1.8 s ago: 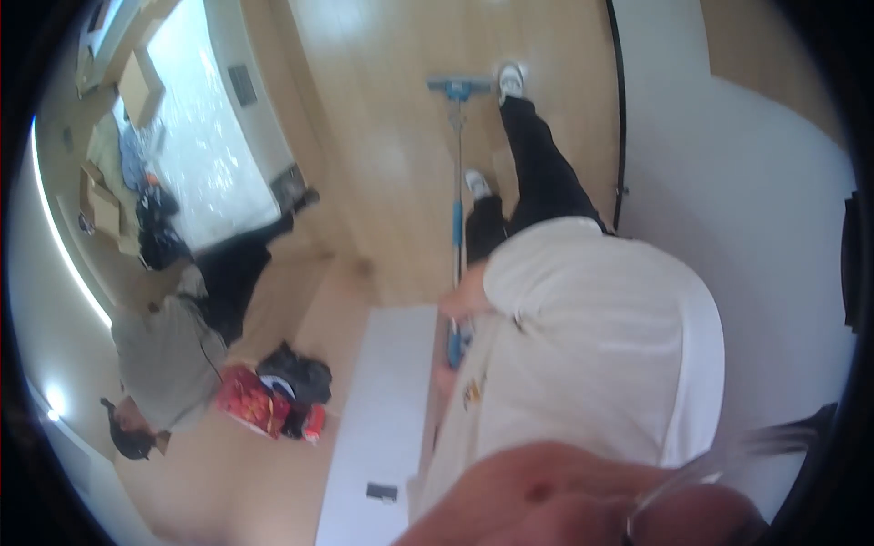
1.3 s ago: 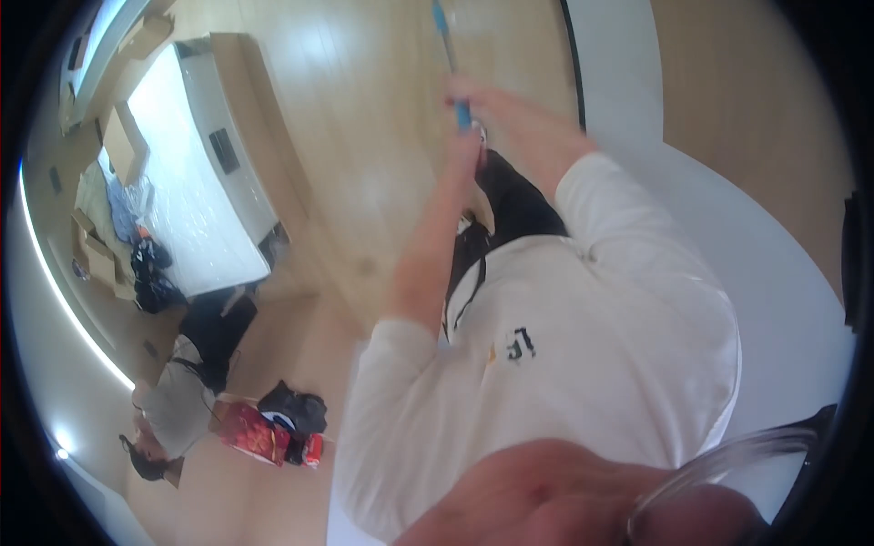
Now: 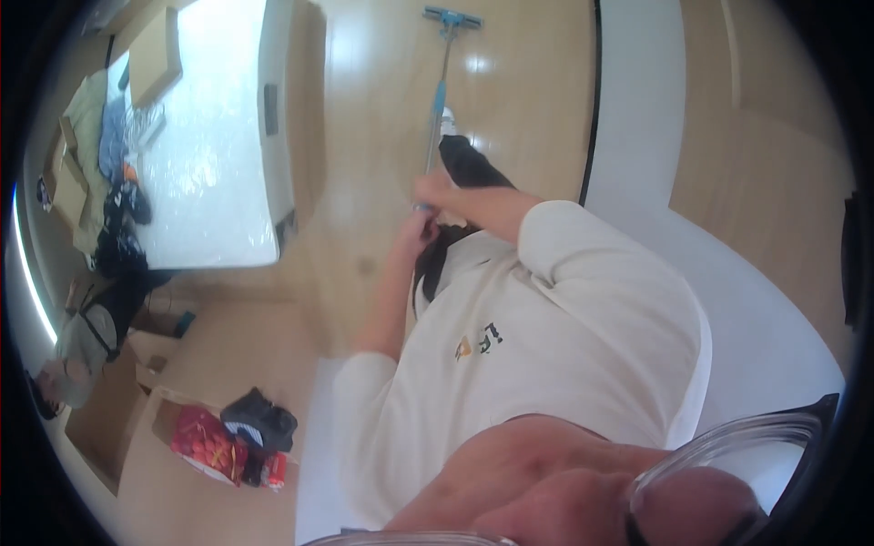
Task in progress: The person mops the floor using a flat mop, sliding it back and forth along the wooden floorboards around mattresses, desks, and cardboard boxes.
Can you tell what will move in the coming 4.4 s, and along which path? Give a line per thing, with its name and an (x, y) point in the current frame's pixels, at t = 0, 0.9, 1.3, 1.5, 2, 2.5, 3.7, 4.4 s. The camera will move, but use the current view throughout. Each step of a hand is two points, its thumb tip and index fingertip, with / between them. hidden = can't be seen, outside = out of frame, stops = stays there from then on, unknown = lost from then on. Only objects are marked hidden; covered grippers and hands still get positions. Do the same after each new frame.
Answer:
blue flat mop with metal pole: (438, 101) (308, 188) (320, 132) outside outside (275, 86) outside outside
left hand: (432, 208)/(431, 209) (287, 321)/(283, 323) (280, 248)/(276, 249) (373, 90)/(368, 104) outside (224, 204)/(229, 225) (258, 43)/(256, 67) outside
right hand: (419, 193)/(424, 190) (277, 258)/(273, 258) (307, 179)/(308, 184) (384, 63)/(380, 71) outside (256, 180)/(258, 181) (287, 47)/(286, 49) outside

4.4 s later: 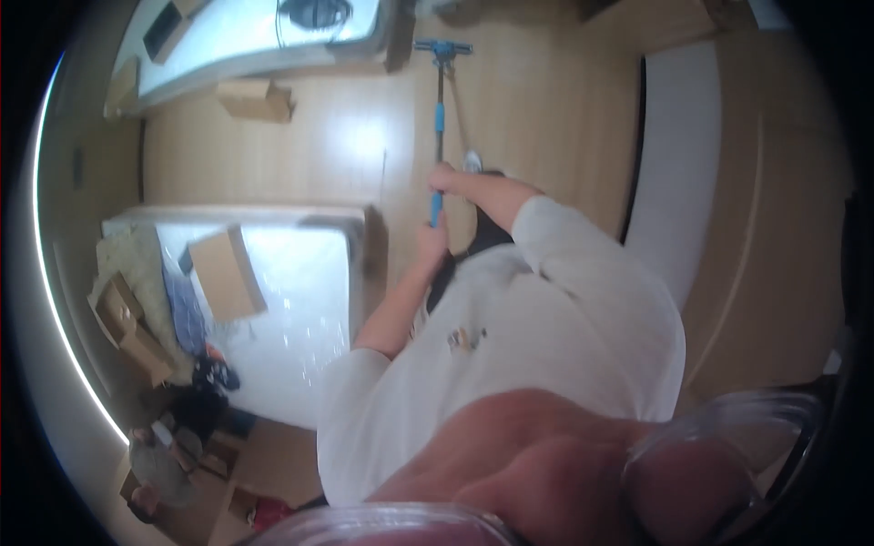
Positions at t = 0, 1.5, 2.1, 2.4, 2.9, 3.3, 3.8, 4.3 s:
blue flat mop with metal pole: (440, 117) (378, 172) (435, 156) (505, 170) (468, 231) (423, 299) (438, 297) (515, 207)
left hand: (442, 211)/(442, 227) (332, 278)/(327, 290) (349, 224)/(328, 227) (457, 169)/(440, 172) (402, 278)/(393, 278) (370, 390)/(362, 388) (401, 389)/(391, 391) (464, 298)/(454, 295)
right hand: (431, 181)/(433, 186) (347, 225)/(350, 228) (389, 203)/(386, 200) (459, 173)/(463, 173) (423, 244)/(422, 245) (394, 312)/(393, 316) (421, 309)/(418, 314) (457, 259)/(455, 263)

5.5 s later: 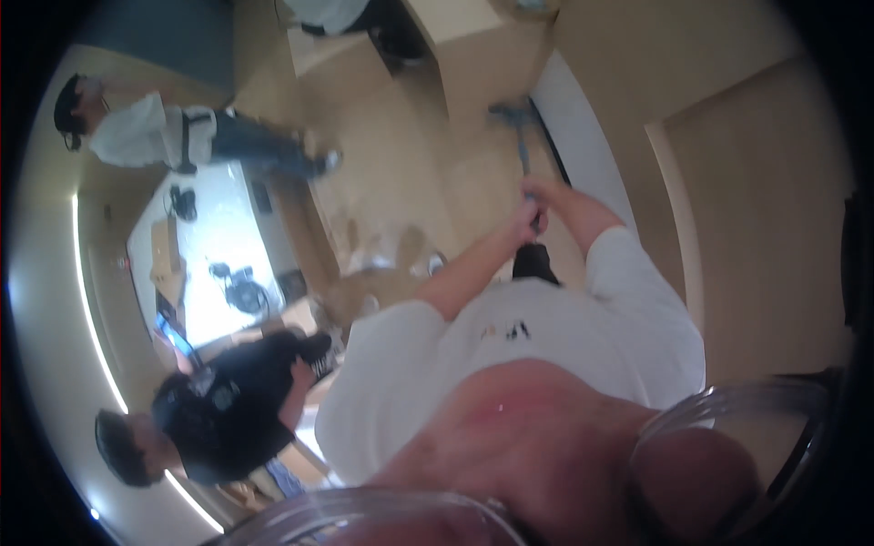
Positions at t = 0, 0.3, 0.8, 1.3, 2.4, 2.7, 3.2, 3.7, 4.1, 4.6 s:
blue flat mop with metal pole: (524, 154) (545, 142) (518, 252) (484, 386) (499, 334) (472, 430) (526, 325) (520, 341) (444, 440) (561, 364)
left hand: (549, 204)/(544, 204) (575, 188)/(570, 192) (521, 351)/(518, 356) (475, 482)/(469, 484) (470, 422)/(467, 426) (453, 514)/(450, 513) (506, 423)/(499, 423) (493, 420)/(490, 423) (394, 508)/(389, 508) (508, 427)/(498, 431)
right hand: (532, 197)/(532, 197) (550, 180)/(550, 180) (501, 316)/(502, 313) (476, 445)/(476, 439) (487, 361)/(475, 371) (452, 451)/(449, 460) (501, 354)/(499, 358) (496, 370)/(500, 369) (408, 464)/(410, 463) (516, 384)/(516, 383)

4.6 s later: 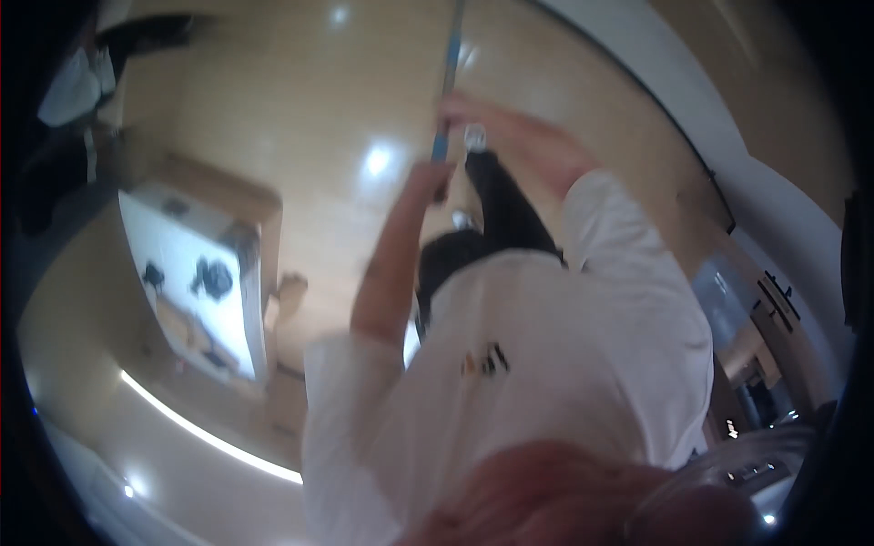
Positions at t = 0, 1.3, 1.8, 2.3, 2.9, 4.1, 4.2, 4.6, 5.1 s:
blue flat mop with metal pole: (452, 55) (290, 168) (326, 25) (210, 193) (234, 69) (196, 237) (188, 224) (130, 184) (140, 185)
left hand: (455, 176)/(448, 190) (267, 265)/(265, 273) (287, 100)/(281, 108) (186, 286)/(184, 290) (211, 150)/(209, 153) (223, 300)/(223, 297) (218, 273)/(219, 268) (139, 188)/(141, 191) (147, 190)/(148, 194)
right hand: (441, 125)/(440, 125) (289, 230)/(289, 229) (327, 71)/(327, 71) (210, 252)/(214, 249) (230, 121)/(232, 121) (235, 268)/(237, 263) (219, 245)/(222, 239) (155, 181)/(159, 176) (170, 175)/(172, 177)

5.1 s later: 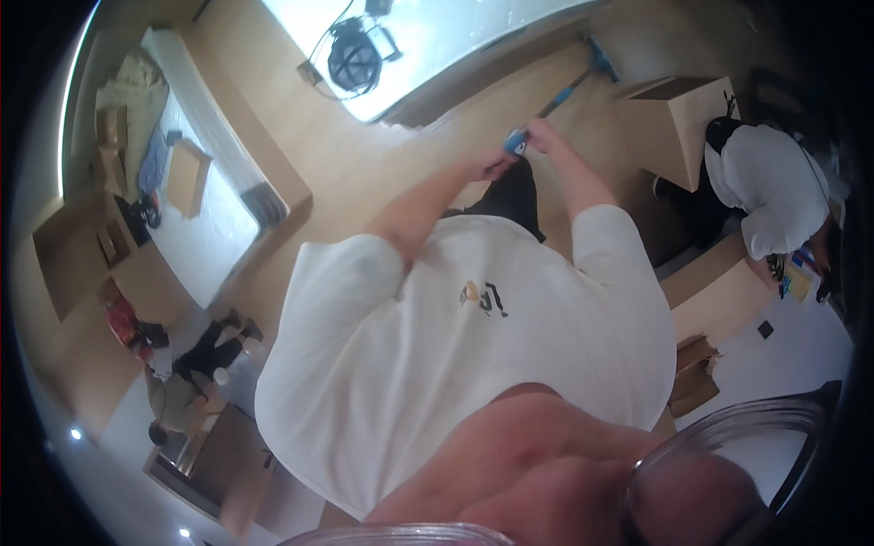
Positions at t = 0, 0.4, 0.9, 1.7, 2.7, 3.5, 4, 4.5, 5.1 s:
blue flat mop with metal pole: (561, 97) (391, 209) (454, 151) (400, 174) (577, 131) (452, 135) (591, 75) (648, 38) (704, 9)
left hand: (517, 159)/(508, 160) (302, 296)/(298, 293) (327, 216)/(320, 217) (300, 250)/(297, 252) (521, 177)/(520, 173) (365, 205)/(357, 202) (540, 131)/(524, 136) (596, 88)/(596, 85) (676, 33)/(678, 31)
right hand: (522, 123)/(517, 123) (339, 265)/(338, 264) (389, 167)/(389, 169) (341, 198)/(340, 201) (516, 141)/(514, 145) (407, 155)/(411, 157) (524, 105)/(528, 110) (590, 56)/(595, 65) (671, 12)/(670, 20)

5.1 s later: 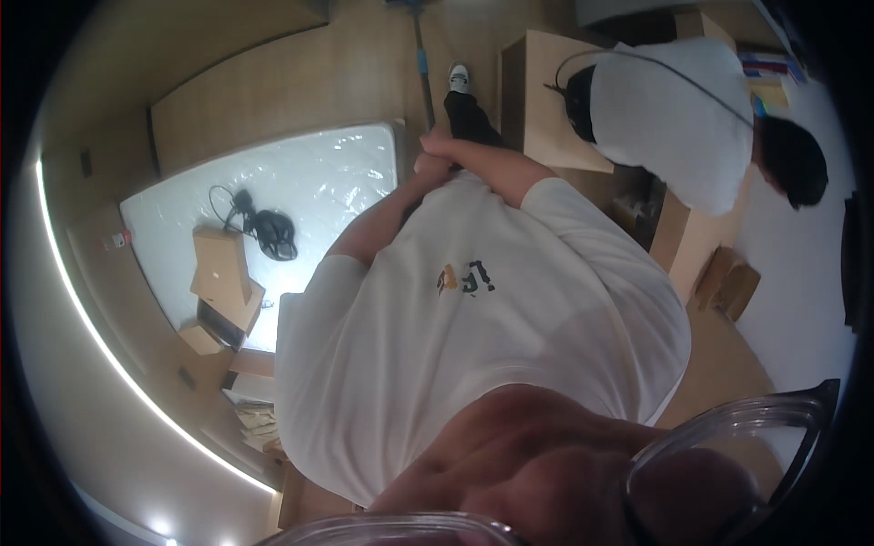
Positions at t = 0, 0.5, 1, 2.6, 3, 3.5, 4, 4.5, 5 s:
blue flat mop with metal pole: (422, 63) outside outside outside outside (455, 31) (470, 5) outside outside
left hand: (450, 163)/(448, 151) (431, 48)/(424, 54) outside outside outside (428, 100)/(434, 107) (464, 74)/(461, 78) outside (305, 17)/(297, 25)
right hand: (423, 128)/(431, 124) (405, 34)/(419, 31) outside outside outside (419, 108)/(429, 107) (432, 66)/(441, 69) outside outside

